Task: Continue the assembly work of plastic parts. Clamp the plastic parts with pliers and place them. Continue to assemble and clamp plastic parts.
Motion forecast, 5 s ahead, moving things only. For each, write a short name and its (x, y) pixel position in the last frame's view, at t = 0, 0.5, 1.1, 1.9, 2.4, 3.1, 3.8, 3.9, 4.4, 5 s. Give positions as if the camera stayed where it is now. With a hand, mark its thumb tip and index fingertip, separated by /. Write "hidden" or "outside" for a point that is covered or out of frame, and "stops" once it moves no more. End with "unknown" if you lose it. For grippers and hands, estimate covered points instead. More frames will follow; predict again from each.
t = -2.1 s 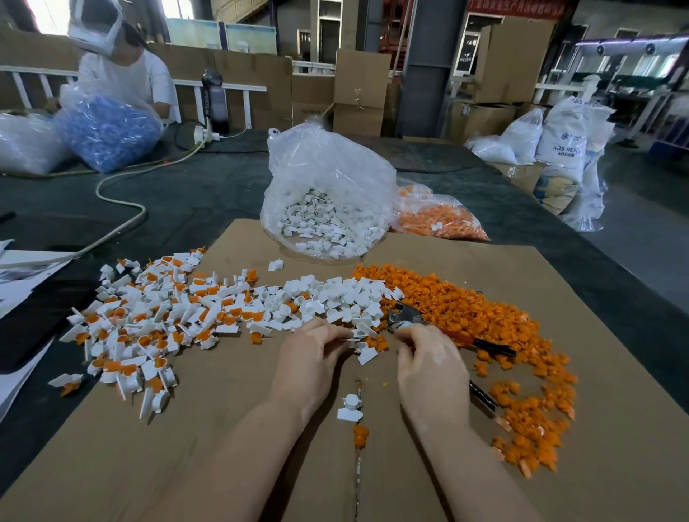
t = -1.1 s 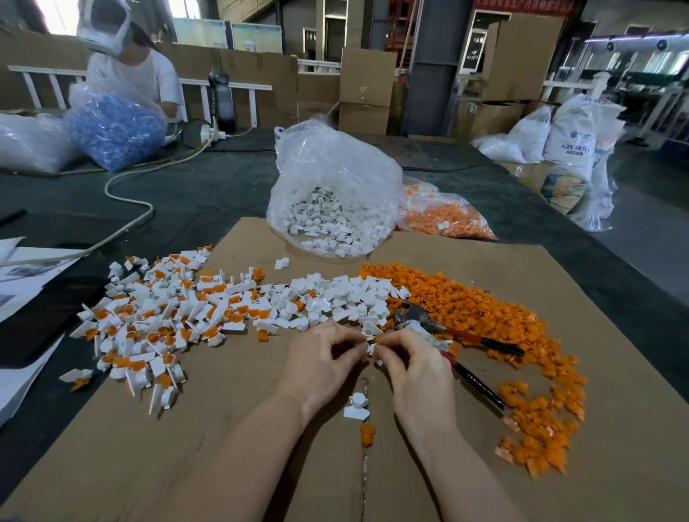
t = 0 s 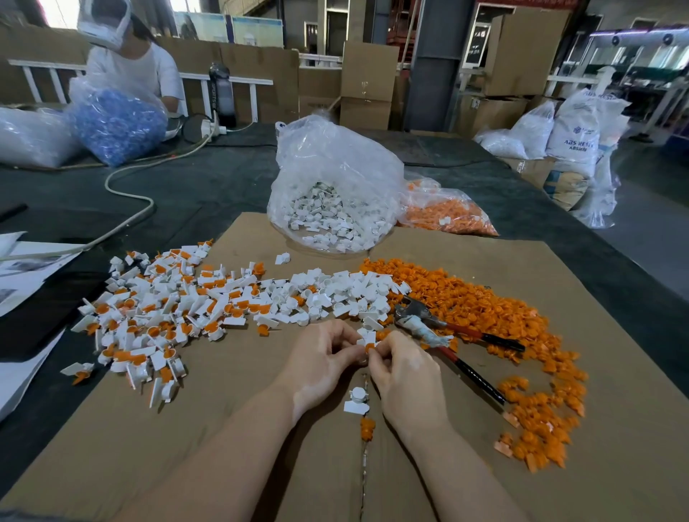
pliers with red and black handles: (447, 339) (447, 339) (447, 339) (414, 315) (401, 341) (406, 338) (465, 324) (486, 345) stops
small white plastic part: (363, 341) (363, 340) (366, 336) (358, 311) (354, 306) (353, 312) (354, 330) (356, 331) (367, 339) hidden
small orange plastic insert: (369, 347) (368, 344) hidden hidden hidden hidden (355, 336) (357, 339) (367, 348) hidden
left hand: (365, 345)/(364, 346) (360, 335)/(367, 332) (369, 336)/(365, 332) (367, 309)/(364, 313) (357, 305)/(360, 308) (356, 310)/(356, 312) (348, 314)/(351, 312) (352, 317)/(355, 314) (361, 330)/(367, 322) (308, 317)/(314, 308)
right hand: (368, 345)/(378, 360) (366, 347)/(361, 325) (367, 346)/(373, 322) (409, 327)/(420, 340) (396, 349)/(400, 368) (391, 342)/(413, 349) (439, 337)/(461, 311) (404, 343)/(405, 325) (375, 346)/(374, 347) (426, 354)/(424, 337)

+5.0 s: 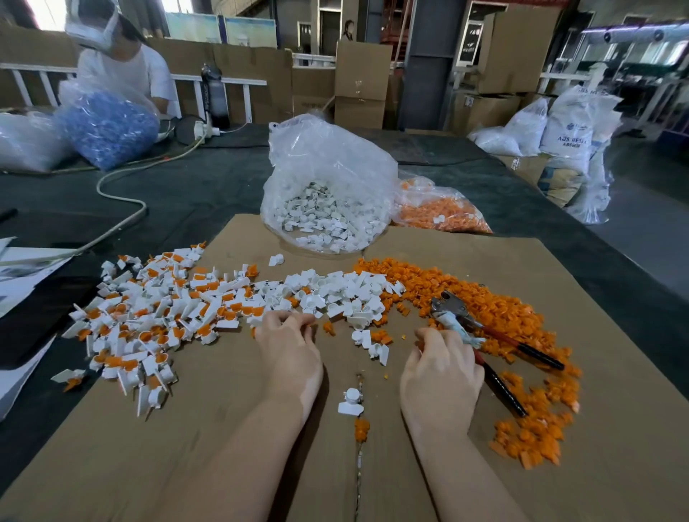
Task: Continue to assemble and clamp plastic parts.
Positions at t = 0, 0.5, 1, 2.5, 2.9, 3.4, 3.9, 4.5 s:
pliers with red and black handles: (479, 343) (479, 343) (479, 343) (479, 343) (479, 343) (479, 343) (479, 343) (467, 333)
small white plastic part: hidden (363, 337) hidden (368, 338) (365, 337) (362, 340) (363, 333) (355, 323)
small orange plastic insert: hidden hidden hidden (376, 344) (373, 342) (371, 344) (367, 336) (363, 327)
left hand: (301, 318)/(307, 309) (353, 330)/(363, 317) (378, 348)/(380, 340) (368, 344)/(367, 343) (364, 344)/(367, 341) (361, 341)/(372, 329) (371, 337)/(370, 326) (361, 325)/(362, 316)
right hand: (420, 353)/(418, 337) (416, 357)/(407, 340) (398, 346)/(392, 334) (377, 346)/(387, 362) (369, 347)/(375, 355) (372, 347)/(367, 326) (373, 348)/(377, 322) (456, 342)/(488, 335)

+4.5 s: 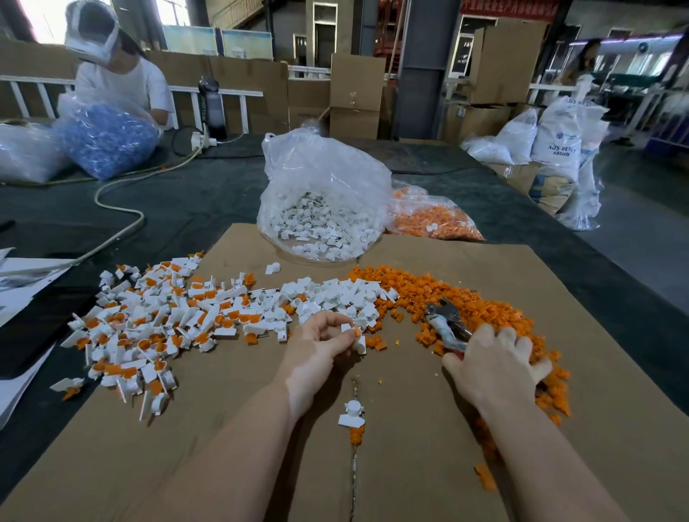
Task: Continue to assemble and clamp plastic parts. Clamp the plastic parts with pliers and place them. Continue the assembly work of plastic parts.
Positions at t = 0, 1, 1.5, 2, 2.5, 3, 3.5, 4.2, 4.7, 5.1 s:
pliers with red and black handles: (458, 338) (377, 351) (376, 353) (438, 333) (459, 349) stops
small white plastic part: (350, 329) (336, 322) (337, 325) (350, 331) (355, 341) (355, 349) (352, 340) (279, 315) hidden hidden
small orange plastic insert: (357, 333) hidden hidden (353, 336) (354, 339) (355, 343) (356, 346) (286, 308) hidden hidden
left hand: (356, 331)/(356, 322) (340, 325)/(339, 316) (340, 329)/(338, 318) (347, 327)/(357, 311) (351, 332)/(366, 320) (369, 355)/(371, 332) (360, 349)/(360, 326) (304, 332)/(296, 303) (365, 347)/(358, 339) (370, 345)/(380, 329)
right hand: (448, 347)/(479, 340) (370, 353)/(381, 375) (368, 360)/(382, 369) (419, 337)/(450, 328) (366, 351)/(359, 336) (363, 352)/(362, 351) (382, 340)/(375, 335) (391, 342)/(385, 322) (384, 341)/(382, 342) (386, 338)/(383, 340)

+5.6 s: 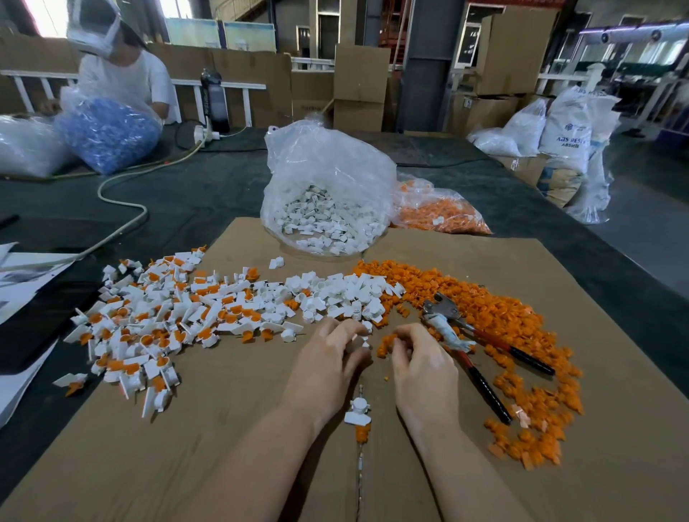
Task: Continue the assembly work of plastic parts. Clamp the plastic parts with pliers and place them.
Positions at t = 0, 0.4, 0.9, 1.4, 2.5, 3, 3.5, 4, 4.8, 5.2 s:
pliers with red and black handles: (468, 346) (468, 346) (468, 346) (468, 346) (468, 346) (458, 333) (387, 329) (379, 343) (371, 344) (367, 342)
small white plastic part: (362, 340) (360, 334) (355, 334) (359, 341) (352, 337) (348, 327) (339, 319) (335, 317) stops
small orange plastic insert: (389, 338) (388, 337) (363, 342) (367, 349) (364, 342) (357, 331) (349, 319) hidden hidden hidden
left hand: (373, 340)/(372, 330) (363, 336)/(366, 329) (355, 337)/(354, 338) (360, 347)/(359, 349) (362, 338)/(361, 331) (357, 329)/(353, 322) (348, 318)/(347, 311) (340, 320)/(340, 313) (335, 320)/(337, 314) (334, 321)/(335, 315)
right hand: (395, 335)/(388, 331) (393, 334)/(385, 329) (368, 341)/(371, 349) (366, 351)/(378, 365) (362, 348)/(357, 329) (455, 345)/(483, 340) (381, 331)/(394, 358) (371, 344)/(381, 374) (361, 333)/(374, 373) (357, 336)/(382, 367)

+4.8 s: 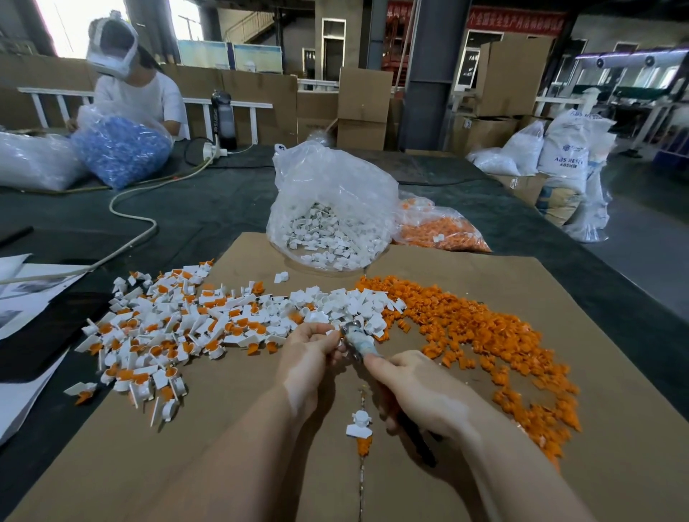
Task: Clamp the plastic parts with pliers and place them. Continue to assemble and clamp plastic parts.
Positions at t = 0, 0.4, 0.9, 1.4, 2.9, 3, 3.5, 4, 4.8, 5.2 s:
pliers with red and black handles: (374, 357) (370, 355) (442, 345) (447, 355) stops
small white plastic part: (335, 334) (335, 335) (352, 345) (361, 354) (357, 354) (357, 358) hidden hidden hidden hidden
small orange plastic insert: hidden hidden (352, 350) (360, 362) (360, 361) (362, 364) hidden hidden hidden hidden
left hand: (338, 334)/(340, 328) (338, 335)/(338, 329) (345, 333)/(357, 325) (355, 340)/(363, 336) (362, 364)/(367, 341) (367, 368)/(370, 344) (318, 341)/(324, 328) (332, 338)/(340, 320) (362, 345)/(361, 344) (365, 349)/(361, 350)
right hand: (363, 347)/(376, 386) (360, 349)/(384, 380) (425, 341)/(453, 341) (384, 362)/(381, 339) (378, 363)/(371, 353) (370, 367)/(366, 357) (384, 357)/(382, 342) (382, 354)/(382, 342) (383, 359)/(379, 360) (386, 354)/(381, 351)

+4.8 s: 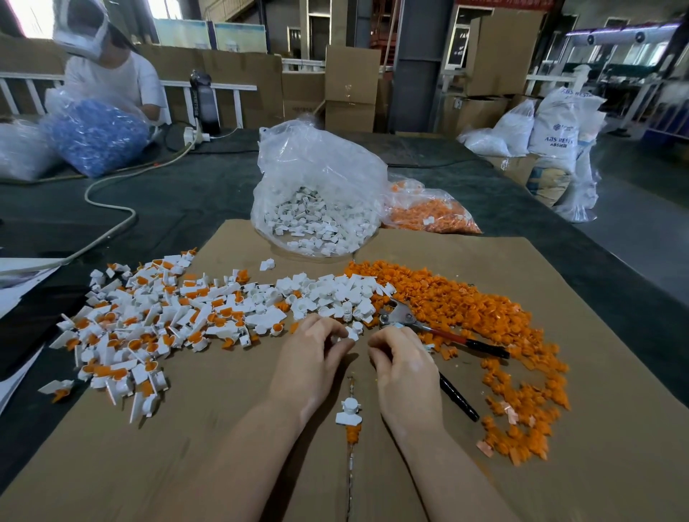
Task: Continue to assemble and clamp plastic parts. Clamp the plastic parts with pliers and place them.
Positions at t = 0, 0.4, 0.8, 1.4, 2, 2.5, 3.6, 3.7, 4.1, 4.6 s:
pliers with red and black handles: (436, 339) (436, 339) (436, 339) (436, 339) (436, 339) (436, 339) (387, 324) (379, 330) (379, 343) (378, 348)
small white plastic part: hidden hidden (350, 335) (355, 341) (352, 337) (351, 341) (341, 321) (340, 320) (335, 317) (330, 318)
small orange plastic insert: hidden (368, 347) (367, 337) (361, 346) (357, 344) (358, 345) (349, 324) hidden hidden hidden
left hand: (350, 331)/(349, 331) (353, 336)/(349, 336) (346, 327)/(349, 322) (356, 346)/(354, 342) (349, 338)/(353, 328) (349, 341)/(357, 332) (349, 321)/(346, 315) (346, 319)/(344, 313) (338, 317)/(340, 311) (334, 319)/(335, 312)
right hand: (372, 345)/(368, 346) (374, 340)/(369, 336) (372, 335)/(370, 338) (365, 350)/(375, 360) (354, 348)/(358, 326) (356, 347)/(351, 327) (381, 320)/(401, 344) (371, 325)/(390, 353) (372, 333)/(378, 364) (363, 359)/(374, 367)

